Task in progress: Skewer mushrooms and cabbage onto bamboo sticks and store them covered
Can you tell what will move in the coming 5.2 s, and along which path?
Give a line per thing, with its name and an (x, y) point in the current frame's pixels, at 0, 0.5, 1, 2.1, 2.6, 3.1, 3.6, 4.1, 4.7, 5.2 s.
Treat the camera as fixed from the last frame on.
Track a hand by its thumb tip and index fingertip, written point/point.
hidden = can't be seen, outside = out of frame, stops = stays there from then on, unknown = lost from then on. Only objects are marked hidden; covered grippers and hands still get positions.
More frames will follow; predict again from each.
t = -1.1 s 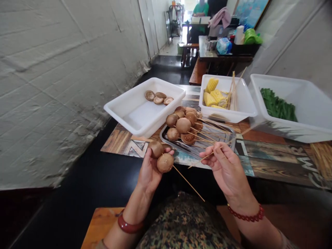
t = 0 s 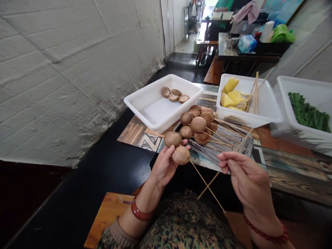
bamboo skewer with two mushrooms: (181, 155) (179, 154) (177, 153) (175, 151) (178, 149) (179, 147) (180, 149) (179, 148) (177, 152) (178, 153)
single bamboo stick: (225, 165) (219, 196) (201, 182) (199, 176) (196, 169) (194, 170) (193, 168) (191, 166) (187, 164) (187, 165)
left hand: (177, 145)/(181, 139) (166, 140)/(180, 138) (162, 139)/(178, 138) (157, 139)/(177, 138) (172, 139)/(180, 139) (186, 148)/(184, 143) (186, 149)/(187, 145) (185, 150)/(187, 147) (172, 147)/(181, 146) (173, 147)/(183, 148)
right hand: (228, 160)/(223, 155) (207, 182)/(198, 170) (198, 188)/(187, 173) (197, 183)/(188, 172) (196, 179)/(187, 169) (195, 178)/(190, 181) (194, 175)/(188, 180) (191, 173)/(185, 179) (190, 174)/(181, 165) (192, 178)/(180, 166)

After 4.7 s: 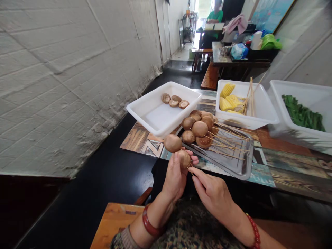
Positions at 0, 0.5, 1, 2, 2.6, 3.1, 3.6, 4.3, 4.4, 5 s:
bamboo skewer with two mushrooms: (182, 157) (183, 158) (184, 155) (192, 151) (190, 151) (189, 153) (190, 159) (194, 162) (195, 163) (195, 165)
single bamboo stick: (192, 168) (193, 169) (212, 179) (214, 177) (211, 175) (209, 178) (209, 181) (206, 177) (205, 175) (207, 179)
left hand: (177, 151)/(186, 151) (178, 152)/(188, 152) (176, 146)/(186, 146) (183, 142)/(196, 142) (182, 143)/(194, 143) (194, 154)/(195, 148) (196, 160)/(197, 154) (199, 164)/(200, 155) (191, 159)/(198, 152) (183, 146)/(188, 140)
right hand: (196, 178)/(187, 170) (198, 182)/(186, 171) (216, 189)/(206, 184) (219, 190)/(209, 179) (218, 190)/(206, 178) (215, 188)/(205, 185) (212, 190)/(204, 192) (209, 186)/(201, 183) (209, 187)/(200, 181) (209, 187)/(201, 187)

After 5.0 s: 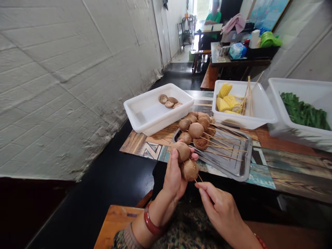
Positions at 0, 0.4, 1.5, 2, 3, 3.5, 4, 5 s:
single bamboo stick: (201, 181) (200, 180) (199, 178) (198, 177) (198, 175) (199, 175) (199, 173) (198, 179)
left hand: (176, 148)/(183, 142) (178, 148)/(186, 143) (174, 147)/(190, 146) (172, 145)/(186, 146) (174, 149)/(184, 145) (177, 150)/(188, 147) (177, 149)/(189, 147) (169, 148)/(180, 145)
right hand: (203, 189)/(196, 189) (200, 188)/(193, 188) (200, 190)/(194, 182) (203, 189)/(192, 181) (202, 187)/(192, 179) (200, 182)/(194, 184) (197, 178)/(194, 184) (199, 188)/(194, 194)

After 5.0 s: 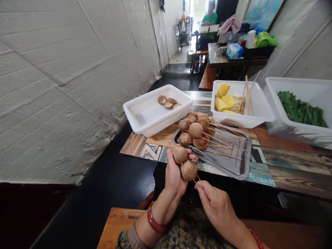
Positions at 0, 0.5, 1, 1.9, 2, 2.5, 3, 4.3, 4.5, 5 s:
left hand: (169, 149)/(180, 145) (166, 150)/(179, 144) (167, 149)/(178, 144) (168, 148)/(180, 143) (170, 148)/(181, 144) (181, 151)/(182, 148) (197, 163)/(190, 157) (178, 160)/(187, 151) (167, 151)/(181, 148) (169, 143)/(182, 142)
right hand: (200, 188)/(196, 194) (196, 183)/(192, 188) (196, 184)/(195, 192) (196, 183)/(196, 193) (197, 183)/(195, 191) (198, 187)/(192, 190) (197, 182)/(195, 189) (191, 188)/(189, 194) (190, 185)/(191, 192) (189, 179)/(192, 187)

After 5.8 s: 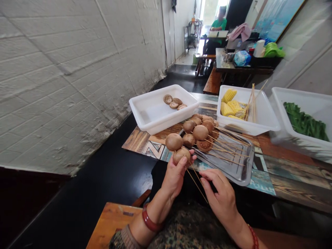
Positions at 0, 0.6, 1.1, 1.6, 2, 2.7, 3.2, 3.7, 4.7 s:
bamboo skewer with two mushrooms: (181, 155) (187, 163) (183, 169) (183, 166) (183, 166) (186, 169) (187, 169) (186, 170) (193, 165)
single bamboo stick: (199, 178) (198, 174) (195, 180) (191, 178) (192, 178) (194, 182) (195, 181) (195, 183) (218, 191)
left hand: (187, 157)/(186, 150) (181, 155)/(188, 151) (181, 153)/(178, 145) (183, 151)/(177, 145) (181, 150)/(177, 144) (184, 152)/(182, 148) (183, 153)/(180, 143) (181, 154)/(180, 144) (181, 151)/(191, 145)
right hand: (203, 179)/(198, 174) (198, 178)/(194, 179) (193, 180)/(191, 184) (191, 177)/(187, 181) (190, 178)/(186, 180) (193, 182)/(190, 189) (195, 181)/(193, 188) (193, 183)/(192, 191) (202, 174)/(200, 160)

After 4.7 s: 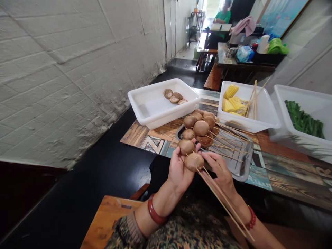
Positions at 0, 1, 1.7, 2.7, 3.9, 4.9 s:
bamboo skewer with two mushrooms: (193, 160) (182, 145) (178, 146) (195, 163) (197, 172) (198, 157)
single bamboo stick: (218, 187) (210, 113) (209, 138) (217, 167) (212, 191) (207, 179)
left hand: (182, 146)/(192, 141) (174, 173)/(182, 172) (171, 173)/(179, 172) (161, 167)/(174, 161) (184, 151)/(191, 147) (195, 148)/(192, 141)
right hand: (202, 170)/(201, 156) (177, 145)/(178, 143) (173, 147)/(171, 146) (188, 164)/(186, 158) (200, 184)/(196, 185) (204, 173)/(198, 176)

